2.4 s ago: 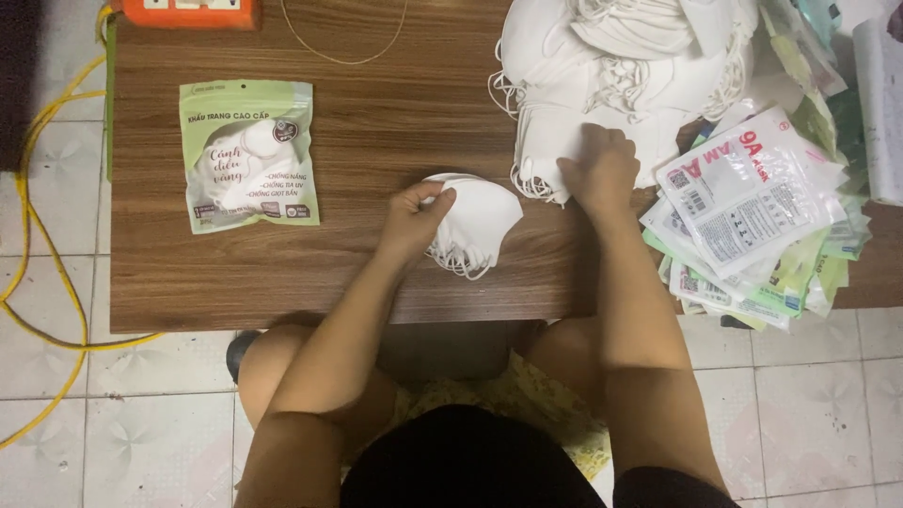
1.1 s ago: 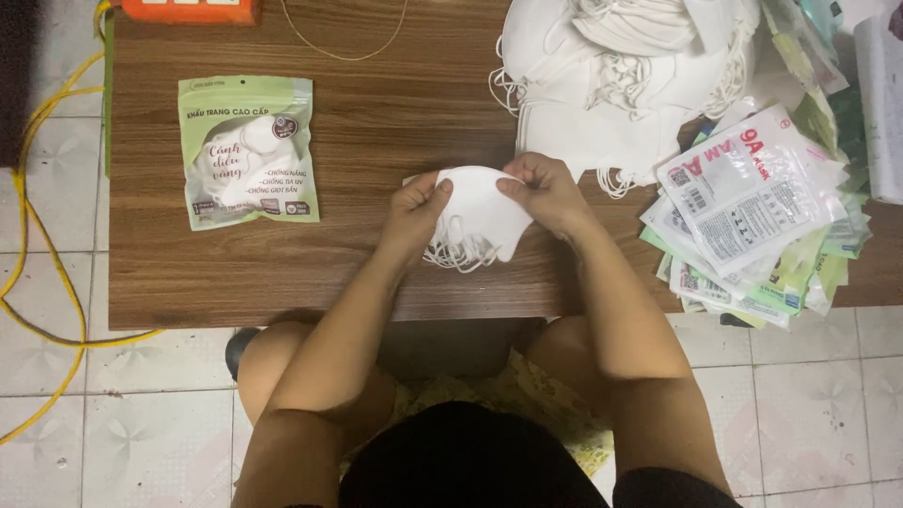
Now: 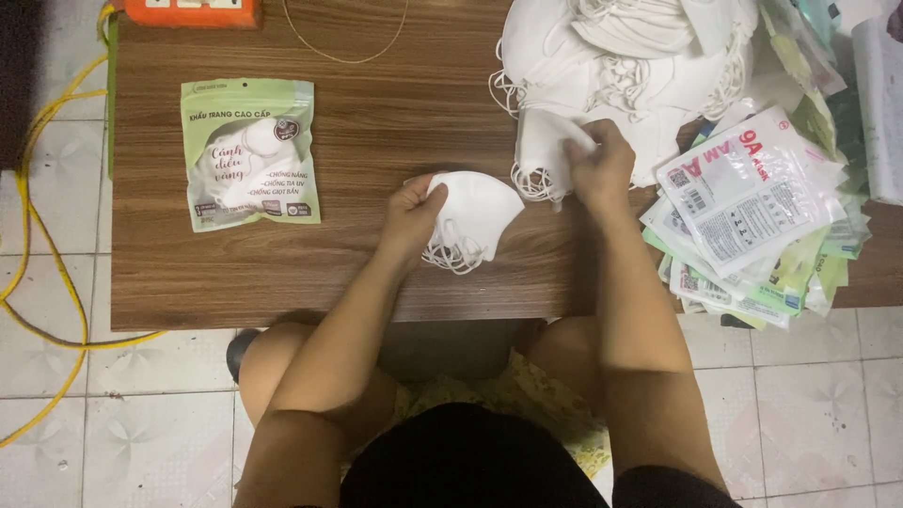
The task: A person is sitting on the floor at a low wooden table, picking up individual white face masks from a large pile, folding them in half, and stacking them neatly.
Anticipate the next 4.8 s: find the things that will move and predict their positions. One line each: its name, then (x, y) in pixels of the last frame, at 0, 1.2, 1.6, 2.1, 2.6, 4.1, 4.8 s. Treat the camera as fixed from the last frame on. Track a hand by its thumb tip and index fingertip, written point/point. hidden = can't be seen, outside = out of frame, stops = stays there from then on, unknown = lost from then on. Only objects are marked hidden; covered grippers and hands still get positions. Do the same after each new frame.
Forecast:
white face mask: hidden (547, 142) (548, 141) (544, 139) (475, 203) hidden hidden
white face mask: hidden hidden hidden hidden hidden (493, 182) (468, 198)
right hand: (565, 148)/(577, 137) (562, 160)/(589, 123) (572, 153)/(585, 126) (586, 129)/(595, 126) (503, 179)/(511, 175) (503, 180)/(515, 167) (478, 200)/(489, 187)

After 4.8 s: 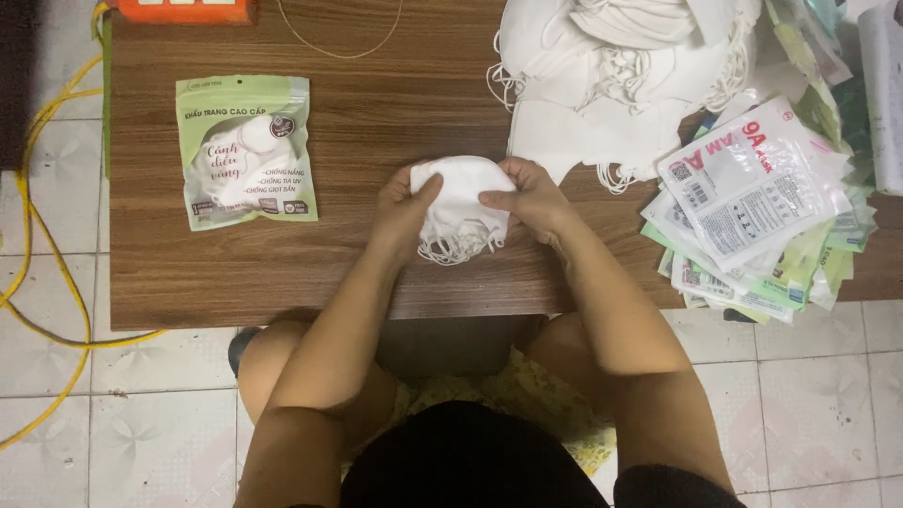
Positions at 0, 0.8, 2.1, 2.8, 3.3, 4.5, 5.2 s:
stack of white face masks: (461, 207) (471, 209) (469, 212) (468, 208) (450, 226) stops
small stack of white face masks: hidden hidden hidden hidden (451, 162) (471, 191) (462, 194)
white face mask: hidden (540, 139) (476, 206) hidden hidden hidden hidden
white face mask: hidden hidden hidden (536, 139) (532, 145) (477, 190) hidden
left hand: (441, 181)/(431, 168) (437, 191)/(453, 181) (440, 180)/(441, 182) (431, 175)/(438, 171) (392, 155)/(405, 151) (430, 170)/(441, 161) (418, 169)/(427, 166)
right hand: (476, 196)/(487, 182) (564, 147)/(582, 125) (501, 175)/(504, 171) (556, 147)/(571, 116) (551, 154)/(570, 122) (502, 162)/(507, 157) (540, 163)/(569, 125)

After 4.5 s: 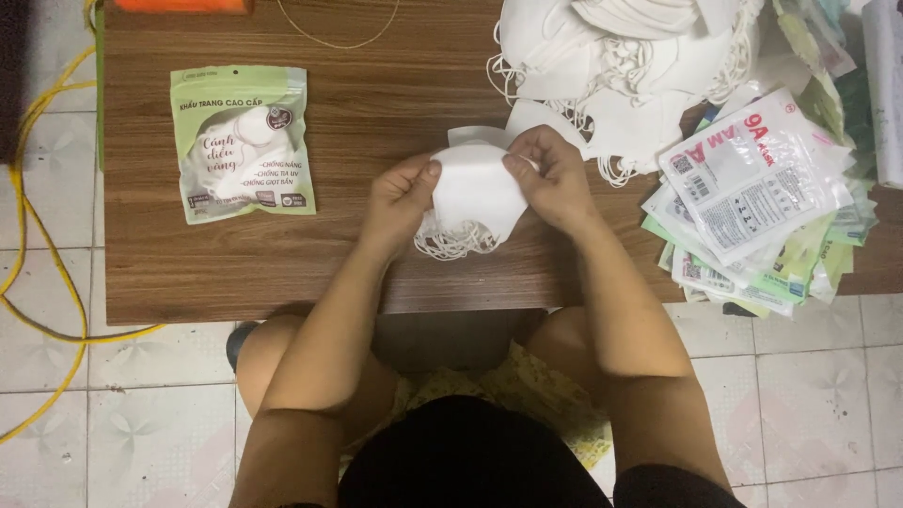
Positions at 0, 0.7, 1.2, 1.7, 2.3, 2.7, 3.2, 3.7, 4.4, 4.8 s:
stack of white face masks: (457, 230) (457, 230) (457, 230) (457, 230) (457, 230) (457, 230) (457, 230) (457, 230) (440, 200) (444, 213)
small stack of white face masks: (473, 186) (463, 189) (457, 185) (469, 194) (460, 176) (392, 131) (403, 145) (453, 170) (371, 120) (383, 127)
white face mask: (540, 120) (538, 131) (558, 104) (476, 188) hidden hidden hidden hidden hidden hidden
white face mask: (477, 135) (477, 135) (477, 135) (477, 135) (477, 135) (483, 149) (514, 121) (454, 162) hidden hidden
left hand: (431, 164)/(442, 155) (419, 163)/(428, 160) (415, 164)/(420, 156) (425, 164)/(438, 159) (414, 164)/(421, 154) (331, 129)/(339, 119) (356, 136)/(364, 126) (406, 150)/(415, 145) (313, 122)/(319, 106) (324, 127)/(331, 117)
right hand: (505, 157)/(510, 151) (543, 157)/(573, 118) (594, 111)/(598, 105) (500, 166)/(504, 154) (512, 137)/(515, 130) (490, 168)/(513, 124) (540, 123)/(551, 113) (478, 169)/(490, 151) (446, 205)/(466, 157) (447, 217)/(467, 171)

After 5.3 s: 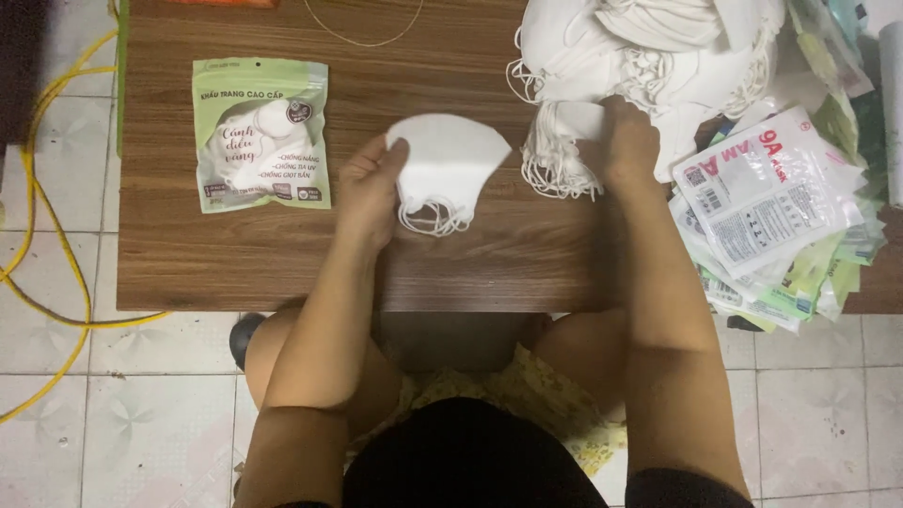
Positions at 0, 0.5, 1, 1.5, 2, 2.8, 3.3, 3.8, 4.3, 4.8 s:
stack of white face masks: (567, 145) (581, 128) stops
small stack of white face masks: (444, 167) (452, 182) (475, 208) (480, 206) (477, 202) (452, 187) (481, 200) (467, 203) (481, 204) (480, 208)
white face mask: hidden (559, 140) (489, 210) hidden hidden hidden hidden hidden hidden hidden
white face mask: hidden hidden hidden hidden (566, 139) (532, 177) (491, 196) (500, 183) (487, 205) hidden
left hand: (398, 143)/(403, 135) (425, 161)/(430, 154) (448, 176)/(457, 169) (455, 186)/(457, 172) (450, 183)/(450, 167) (430, 167)/(434, 156) (447, 168)/(453, 165) (440, 169)/(448, 166) (447, 170)/(455, 166) (470, 188)/(465, 166)
right hand: (583, 147)/(604, 108) (589, 144)/(589, 129) (496, 194)/(499, 187) (514, 166)/(520, 151) (559, 153)/(606, 112) (567, 152)/(581, 132) (515, 170)/(527, 164) (520, 162)/(531, 157) (498, 181)/(513, 167) (483, 193)/(499, 175)

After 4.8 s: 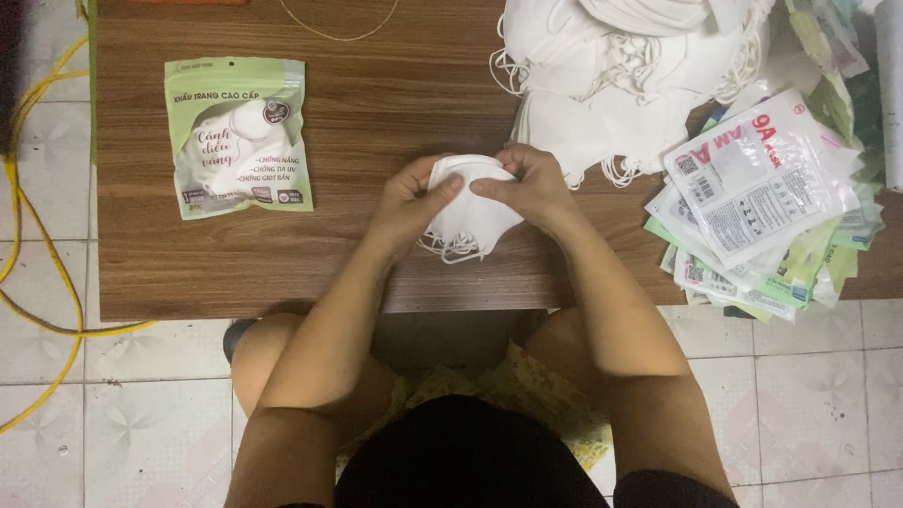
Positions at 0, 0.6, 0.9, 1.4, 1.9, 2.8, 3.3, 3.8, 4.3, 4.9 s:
small stack of white face masks: (470, 205) (470, 204) (467, 204) (449, 206) (463, 201) (460, 205) (460, 204) (450, 205) (468, 203) (470, 205)
white face mask: hidden hidden (555, 134) (502, 172) hidden hidden hidden hidden hidden hidden
white face mask: hidden hidden hidden hidden hidden (551, 134) (547, 136) (504, 173) (474, 198) hidden
left hand: (458, 184)/(453, 162) (443, 181)/(458, 175) (439, 183)/(454, 170) (445, 165)/(447, 160) (437, 166)/(442, 167) stops
right hand: (473, 188)/(490, 170) (564, 148)/(599, 112) (570, 144)/(601, 105) (526, 158)/(535, 145) (532, 152)/(529, 137) (558, 152)/(594, 110) (575, 135)/(584, 123) (529, 152)/(537, 140) (494, 175)/(499, 166) (560, 153)/(596, 112)

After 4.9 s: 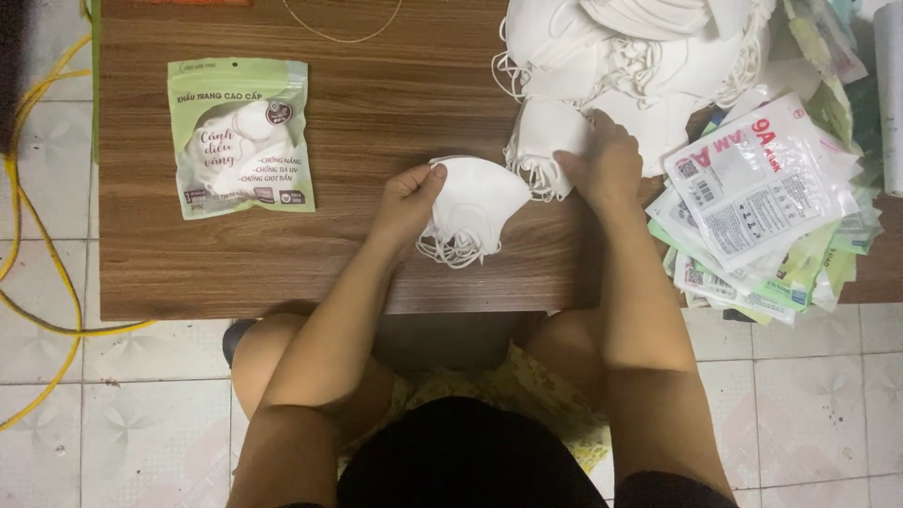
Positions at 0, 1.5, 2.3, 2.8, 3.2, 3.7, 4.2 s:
white face mask: (553, 138) (519, 160) hidden hidden hidden hidden hidden
white face mask: hidden hidden hidden (553, 139) (540, 144) (480, 197) hidden
right hand: (562, 156)/(598, 116) (536, 166)/(545, 135) (527, 153)/(530, 140) (558, 161)/(590, 121) (567, 134)/(576, 129) (494, 182)/(504, 177) (547, 141)/(554, 127)

